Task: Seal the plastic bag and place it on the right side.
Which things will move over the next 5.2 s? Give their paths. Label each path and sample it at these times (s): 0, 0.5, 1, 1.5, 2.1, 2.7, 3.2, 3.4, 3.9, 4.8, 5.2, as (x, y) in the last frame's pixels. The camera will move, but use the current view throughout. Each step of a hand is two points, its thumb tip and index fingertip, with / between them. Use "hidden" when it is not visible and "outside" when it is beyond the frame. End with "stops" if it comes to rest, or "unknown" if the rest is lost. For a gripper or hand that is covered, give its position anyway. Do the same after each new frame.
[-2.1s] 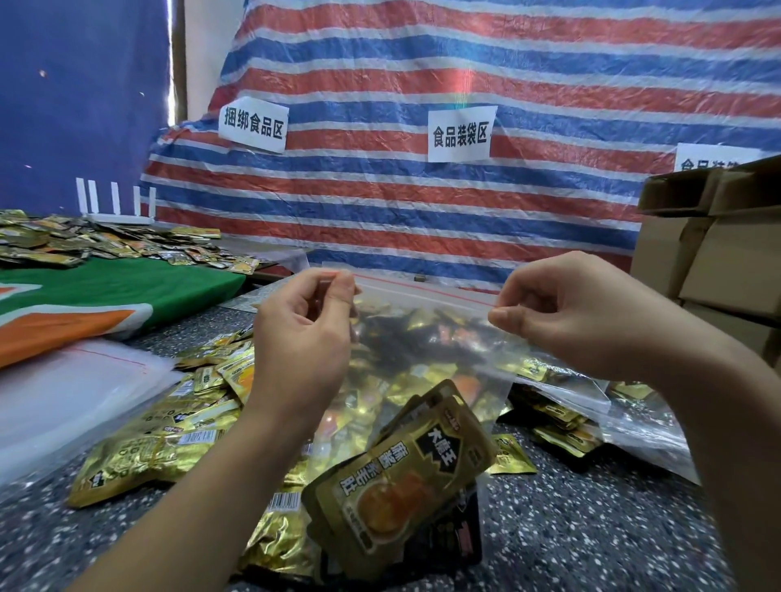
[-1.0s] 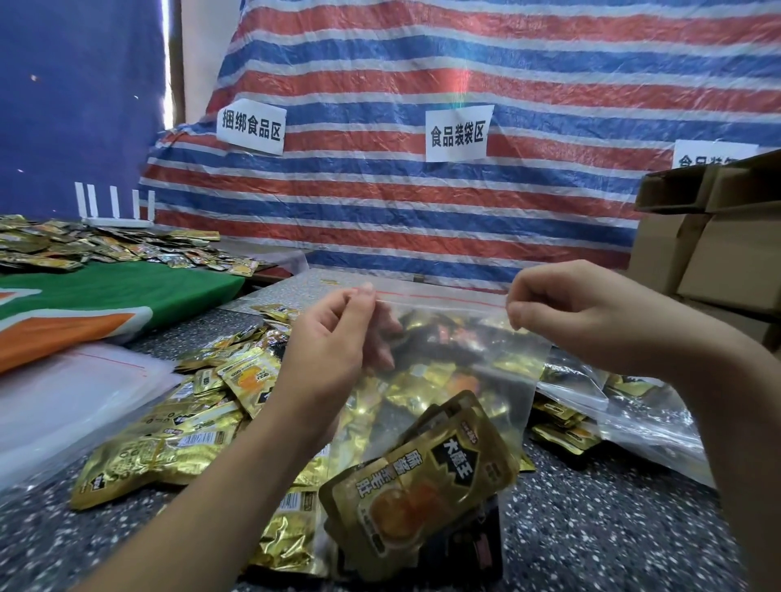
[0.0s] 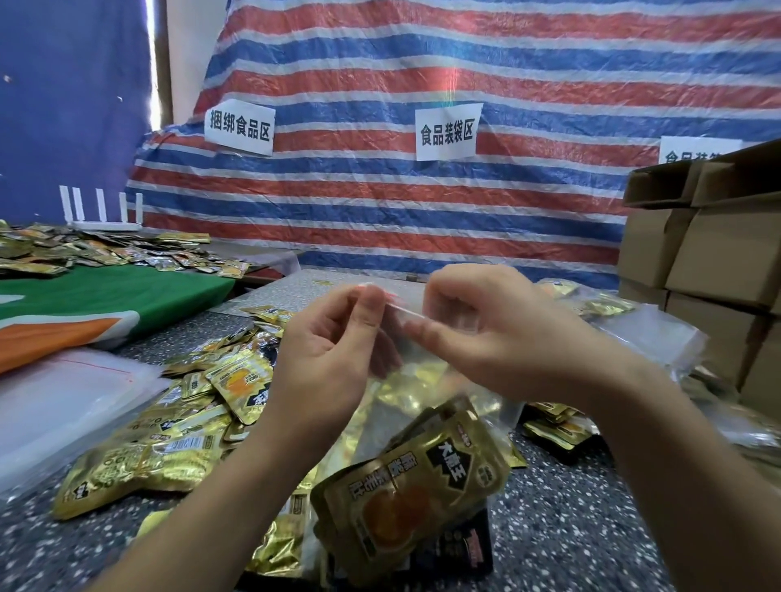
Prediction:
clear zip bag filled with snack packets: (417, 433) (483, 388) (491, 369) (471, 382) (484, 379) (469, 372) (461, 369) (476, 379) (493, 366) (483, 365) (484, 379)
left hand: (377, 289)/(403, 322) (435, 233)/(456, 272) (491, 226)/(499, 250) (481, 230)/(490, 255) (483, 235)/(485, 261) (454, 219)/(457, 252) (468, 221)/(473, 250) (472, 217)/(474, 249) (475, 217)/(483, 250) (459, 208)/(460, 243) (460, 211)/(461, 243)
right hand: (397, 325)/(438, 337) (473, 273)/(496, 293) (497, 237)/(499, 267) (483, 242)/(488, 263) (481, 248)/(491, 269) (492, 262)/(506, 284) (478, 254)/(482, 268) (481, 249)/(484, 264) (502, 248)/(494, 249) (464, 234)/(468, 238) (461, 244)/(477, 258)

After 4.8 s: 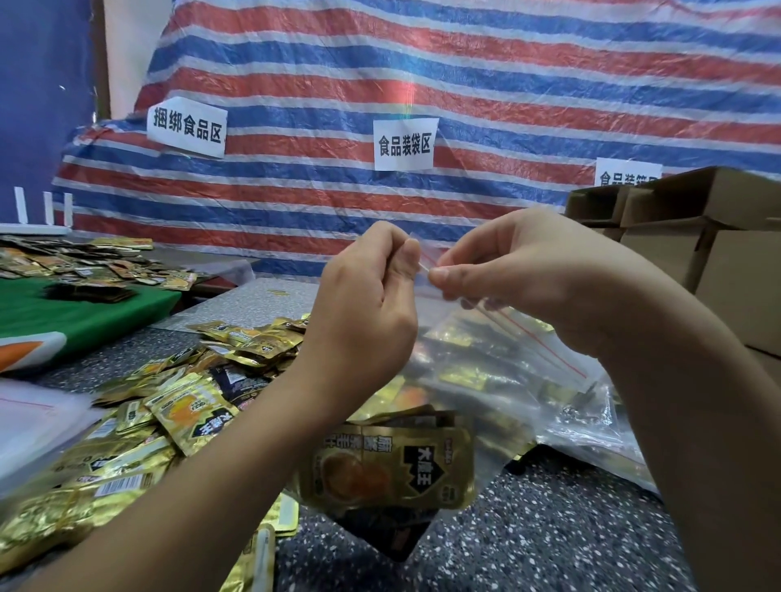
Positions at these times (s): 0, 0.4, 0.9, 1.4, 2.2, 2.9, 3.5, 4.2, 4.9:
clear zip bag filled with snack packets: (433, 397) (434, 410) (429, 404) (424, 401) (416, 397) (418, 403) (420, 413) (398, 397) (407, 389)
left hand: (410, 242)/(412, 275) (411, 245)/(413, 276) (407, 239)/(406, 272) (410, 245)/(410, 278) (401, 241)/(400, 273) (405, 244)/(405, 275) (408, 260)/(410, 287) (383, 235)/(379, 269) (375, 236)/(376, 274)
right hand: (414, 270)/(418, 274) (412, 279)/(427, 292) (419, 271)/(437, 298) (427, 279)/(439, 302) (438, 291)/(443, 308) (428, 281)/(437, 304) (419, 276)/(428, 303) (493, 345)/(502, 368) (545, 349)/(534, 358)

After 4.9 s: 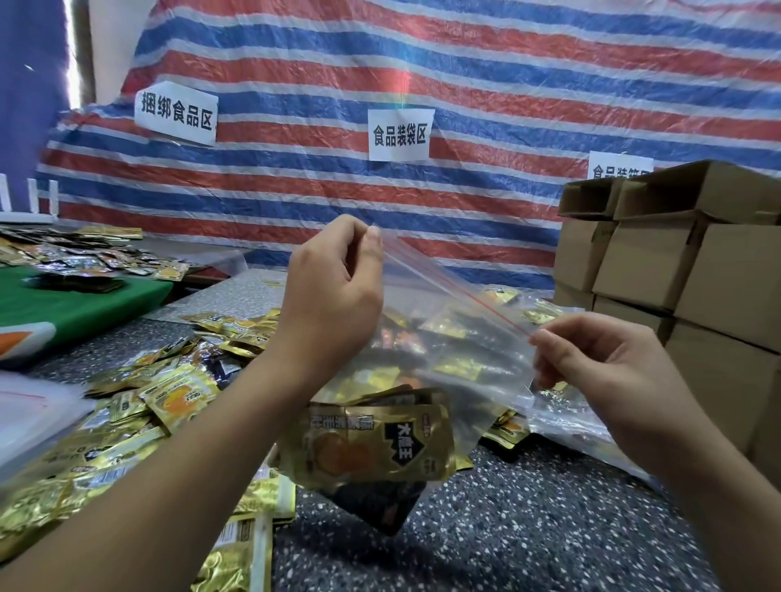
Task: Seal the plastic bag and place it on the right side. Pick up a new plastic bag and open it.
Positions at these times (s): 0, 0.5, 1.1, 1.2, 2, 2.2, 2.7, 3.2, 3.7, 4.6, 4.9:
clear zip bag filled with snack packets: (403, 378) (401, 376) (409, 370) (411, 368) (395, 404) (380, 412) (492, 288) (518, 299) (545, 317) stops
left hand: (372, 227)/(372, 265) (365, 229)/(365, 262) (365, 224)/(367, 259) (364, 224)/(367, 258) (398, 240)/(399, 267) (396, 245)/(396, 260) (377, 247)/(380, 250) (394, 263)/(394, 260) (404, 275)/(399, 263) (418, 301)/(419, 315) (430, 331)/(398, 378)
right hand: (537, 339)/(527, 348) (532, 340)/(530, 328) (545, 298)/(542, 290) (549, 287)/(546, 278) (386, 376)/(377, 339) (371, 374)/(366, 379) (510, 290)/(508, 290) (548, 279)/(560, 276) (509, 278)/(522, 245) (468, 285)/(474, 279) (430, 353)/(436, 403)

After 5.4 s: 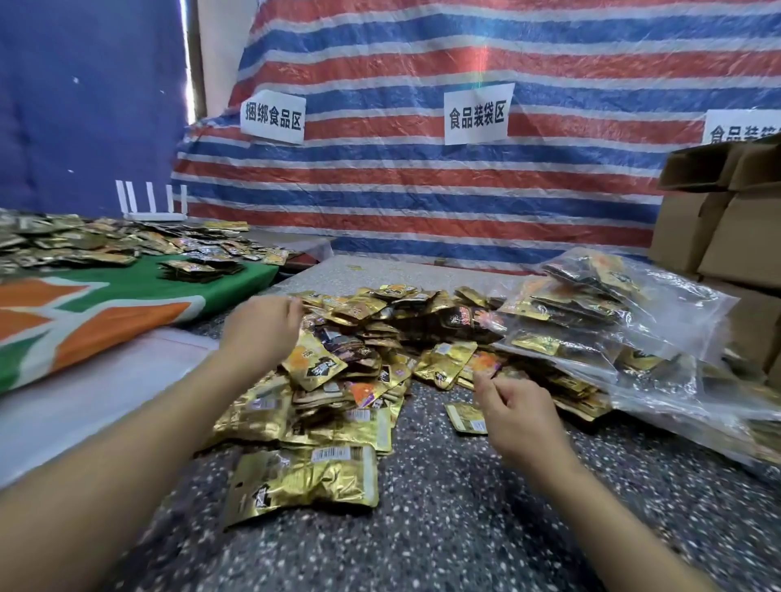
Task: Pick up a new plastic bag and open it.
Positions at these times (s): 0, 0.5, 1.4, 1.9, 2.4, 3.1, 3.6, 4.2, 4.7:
clear zip bag with red seal line: (104, 391) (115, 391) (342, 363) (499, 400) (481, 379) (531, 378) (539, 391) (550, 396) (549, 408)
left hand: (300, 295)/(283, 330) (201, 368)/(195, 379) (417, 327)/(414, 336) (508, 435)/(515, 441) (509, 437)/(485, 413) (481, 383)/(473, 399) (485, 416)/(466, 419) (472, 407)/(473, 422) (449, 387)/(462, 342)
right hand: (473, 369)/(498, 418) (459, 381)/(489, 439) (500, 356)/(479, 401) (499, 383)/(489, 405) (504, 373)/(492, 376) (466, 379)/(455, 383) (461, 396)/(455, 401) (466, 399)/(462, 402) (504, 373)/(511, 393)

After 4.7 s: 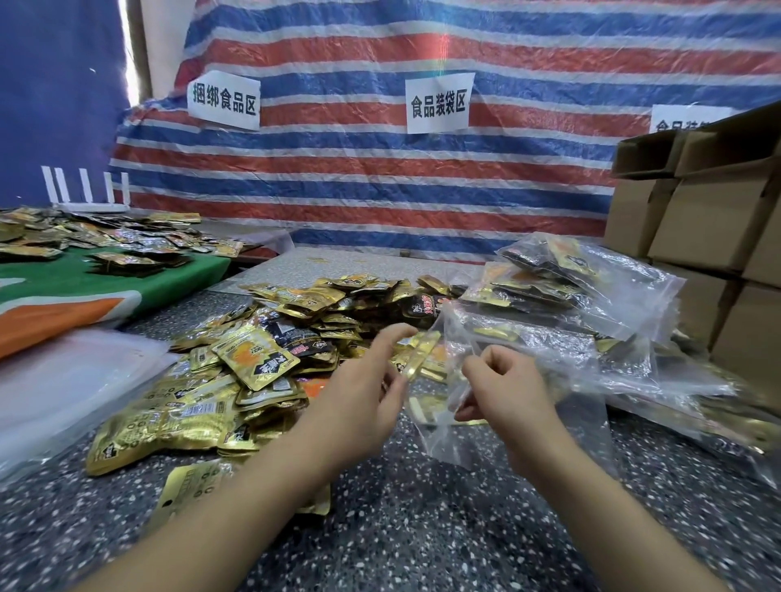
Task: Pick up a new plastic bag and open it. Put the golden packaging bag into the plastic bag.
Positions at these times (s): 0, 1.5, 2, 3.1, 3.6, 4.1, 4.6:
clear zip bag with red seal line: (506, 397) (429, 466) (412, 469) (424, 498) (429, 515) (423, 505) (450, 411)
golden snack packet: hidden (403, 356) (401, 345) (465, 391) (456, 461) (451, 468) (449, 449)
left hand: (408, 379)/(420, 330) (390, 376)/(362, 404) (388, 382)/(366, 406) (415, 366)/(410, 379) (408, 380)/(417, 375) (420, 397)/(419, 412) (424, 284)/(439, 302)
right hand: (464, 362)/(472, 381) (400, 337)/(435, 350) (393, 353)/(401, 357) (467, 390)/(453, 379) (447, 407)/(437, 424) (464, 413)/(475, 434) (500, 319)/(507, 336)

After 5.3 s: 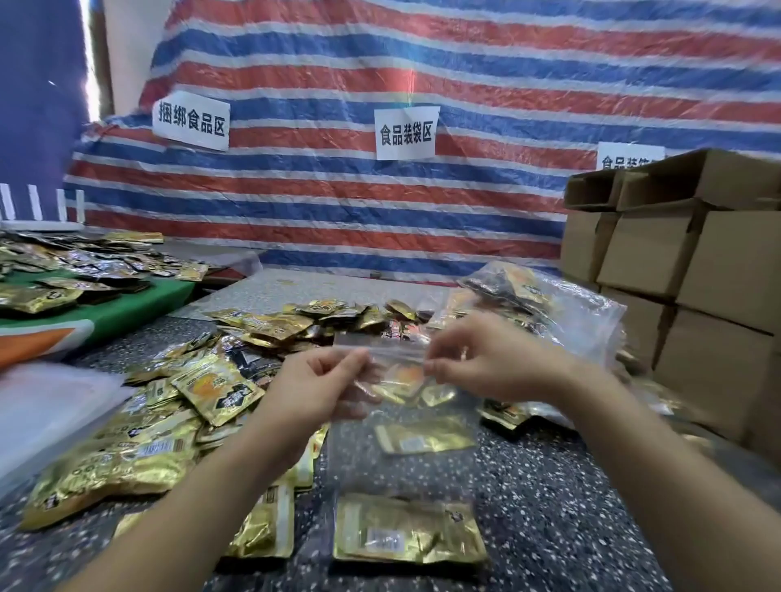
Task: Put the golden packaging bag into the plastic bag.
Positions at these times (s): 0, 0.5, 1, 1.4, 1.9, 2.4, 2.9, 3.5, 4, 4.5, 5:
clear zip bag with red seal line: (405, 452) (391, 446) (374, 441) (361, 438) (374, 446) (388, 458) (388, 461) (390, 465) (389, 469) (392, 473) (393, 466)
golden snack packet: (409, 530) (405, 520) (415, 498) (408, 502) (399, 508) (403, 524) (402, 526) (403, 526) (401, 534) stops
golden snack packet: hidden hidden hidden (341, 318) (390, 285) (457, 325) (428, 365) (412, 391) (395, 428) (399, 431) (408, 437)
left hand: (364, 357)/(379, 372) (340, 351)/(359, 363) (323, 359)/(336, 371) (327, 356)/(341, 370) (349, 367)/(357, 377) (361, 373)/(366, 381) (364, 372)/(371, 382) (365, 375)/(379, 382) (369, 372)/(386, 381) (353, 358)/(370, 374) (358, 344)/(375, 362)
right hand: (423, 366)/(428, 381) (416, 271)/(417, 301) (360, 288)/(370, 289) (342, 309)/(346, 308) (393, 285)/(382, 290) (455, 348)/(460, 324) (438, 388)/(428, 353) (432, 403)/(397, 377) (403, 421)/(382, 372) (428, 403)/(428, 419) (448, 389)/(439, 401)

